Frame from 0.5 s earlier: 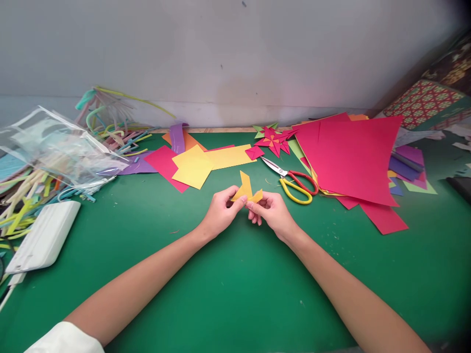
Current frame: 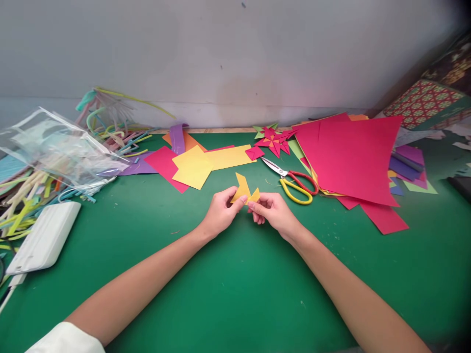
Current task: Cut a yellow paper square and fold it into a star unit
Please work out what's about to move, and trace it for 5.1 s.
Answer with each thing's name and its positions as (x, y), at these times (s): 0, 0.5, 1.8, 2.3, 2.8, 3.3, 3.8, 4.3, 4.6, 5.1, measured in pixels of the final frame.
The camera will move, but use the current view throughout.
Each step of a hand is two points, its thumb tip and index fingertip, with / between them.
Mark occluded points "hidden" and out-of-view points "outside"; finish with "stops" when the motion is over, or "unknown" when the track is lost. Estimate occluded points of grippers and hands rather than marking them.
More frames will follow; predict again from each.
folded yellow paper unit: (245, 191) (242, 190) (246, 207) (250, 211) (247, 203) (247, 196) (252, 189) stops
left hand: (248, 196)/(240, 205) (246, 196)/(244, 199) (244, 196)/(240, 202) (247, 198)/(243, 204) (245, 196)/(241, 202) (247, 195)/(244, 201) (248, 196)/(248, 186) stops
right hand: (247, 202)/(249, 212) (256, 196)/(250, 194) (257, 204)/(247, 199) (253, 207)/(246, 206) (251, 209)/(247, 210) (250, 202)/(251, 198) (255, 193)/(263, 188) (253, 194)/(257, 186) (251, 196)/(257, 188) (254, 193)/(259, 188)

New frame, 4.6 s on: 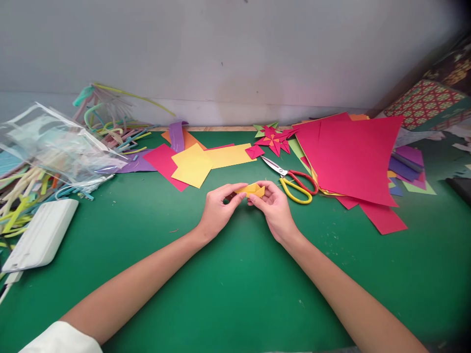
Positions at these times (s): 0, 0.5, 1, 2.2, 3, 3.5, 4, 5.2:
left hand: (246, 194)/(249, 186) (246, 194)/(248, 186) (246, 193)/(246, 190) (244, 192)/(243, 198) (249, 195)/(251, 199) (246, 193)/(244, 197) (244, 191)/(242, 199) (251, 200)/(245, 209)

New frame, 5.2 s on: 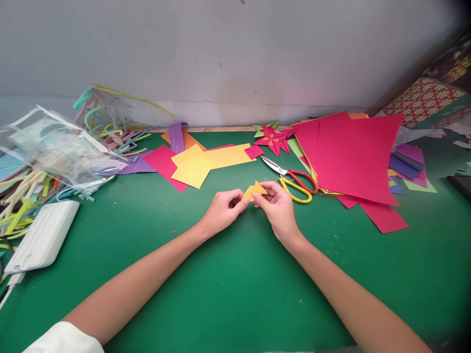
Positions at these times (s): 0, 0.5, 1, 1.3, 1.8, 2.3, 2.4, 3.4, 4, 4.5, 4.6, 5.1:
folded yellow paper unit: (254, 191) (246, 204) (247, 206) (246, 207) (245, 208) (244, 209) (244, 209) (254, 192) (257, 189) (252, 191) stops
left hand: (251, 200)/(244, 209) (249, 197)/(249, 196) (248, 200)/(249, 199) (249, 199)/(249, 201) (248, 197)/(248, 201) (248, 197)/(247, 201) (248, 198)/(248, 202) (251, 199)/(250, 199) (249, 196)/(246, 200) (248, 195)/(245, 197) (249, 196)/(246, 198) (245, 192)/(239, 198)
right hand: (252, 193)/(257, 187) (246, 201)/(247, 190) (244, 204)/(246, 193) (243, 206)/(246, 195) (243, 207)/(245, 199) (243, 206)/(245, 198) (243, 207)/(245, 198) (253, 193)/(258, 189) (258, 189)/(262, 187) (253, 193)/(259, 190) stops

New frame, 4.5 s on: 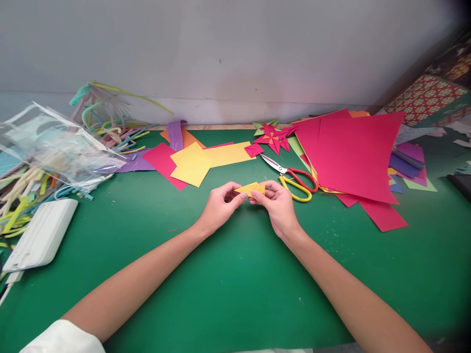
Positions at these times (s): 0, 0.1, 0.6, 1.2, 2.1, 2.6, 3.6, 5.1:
left hand: (247, 193)/(244, 195) (248, 194)/(245, 196) (244, 191)/(238, 196) (237, 183)/(239, 191) (246, 194)/(243, 200) (249, 197)/(248, 200) (248, 196)/(245, 199) (242, 190)/(242, 194)
right hand: (252, 192)/(258, 188) (252, 192)/(258, 189) (253, 191)/(257, 189) (255, 190)/(259, 188) (252, 192)/(256, 191) (250, 197)/(252, 191) (249, 195)/(250, 198) (254, 190)/(254, 193)

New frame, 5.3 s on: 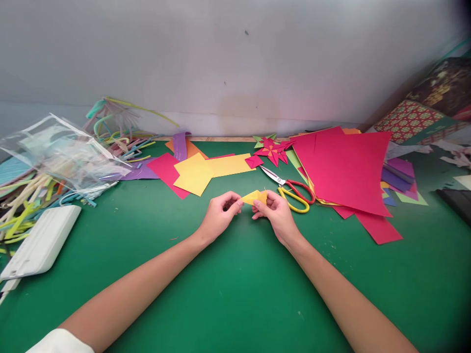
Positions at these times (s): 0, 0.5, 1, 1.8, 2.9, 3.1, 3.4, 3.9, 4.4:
right hand: (255, 201)/(255, 199) (251, 203)/(251, 203) (252, 202)/(251, 203) (251, 204)/(250, 205) (251, 202)/(248, 205) (252, 202)/(250, 206) (251, 203)/(250, 205) (247, 211)/(252, 203) (249, 208)/(258, 198)

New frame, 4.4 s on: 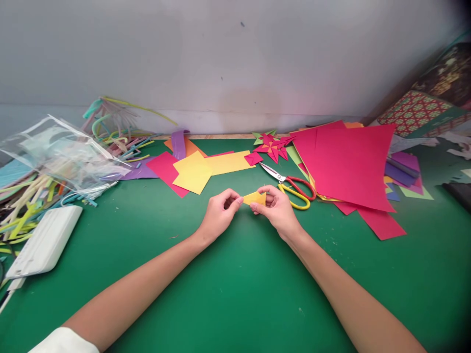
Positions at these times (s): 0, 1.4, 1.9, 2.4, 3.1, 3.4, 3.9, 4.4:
small folded red paper square: (253, 158) (253, 158) (253, 158) (253, 158) (253, 158) (255, 157) (238, 188) (236, 191)
left hand: (244, 198)/(241, 206) (243, 198)/(243, 210) (245, 202)/(244, 208) (246, 202)/(246, 205) (253, 160)/(249, 152) (253, 154)/(252, 153) (236, 185)/(233, 173) (234, 189)/(237, 185)
right hand: (249, 205)/(257, 195) (250, 201)/(252, 205) (247, 204)/(250, 208) (247, 205)/(248, 204) (257, 196)/(257, 196) (258, 195)/(258, 197) (260, 193)/(266, 197) (256, 193)/(256, 193)

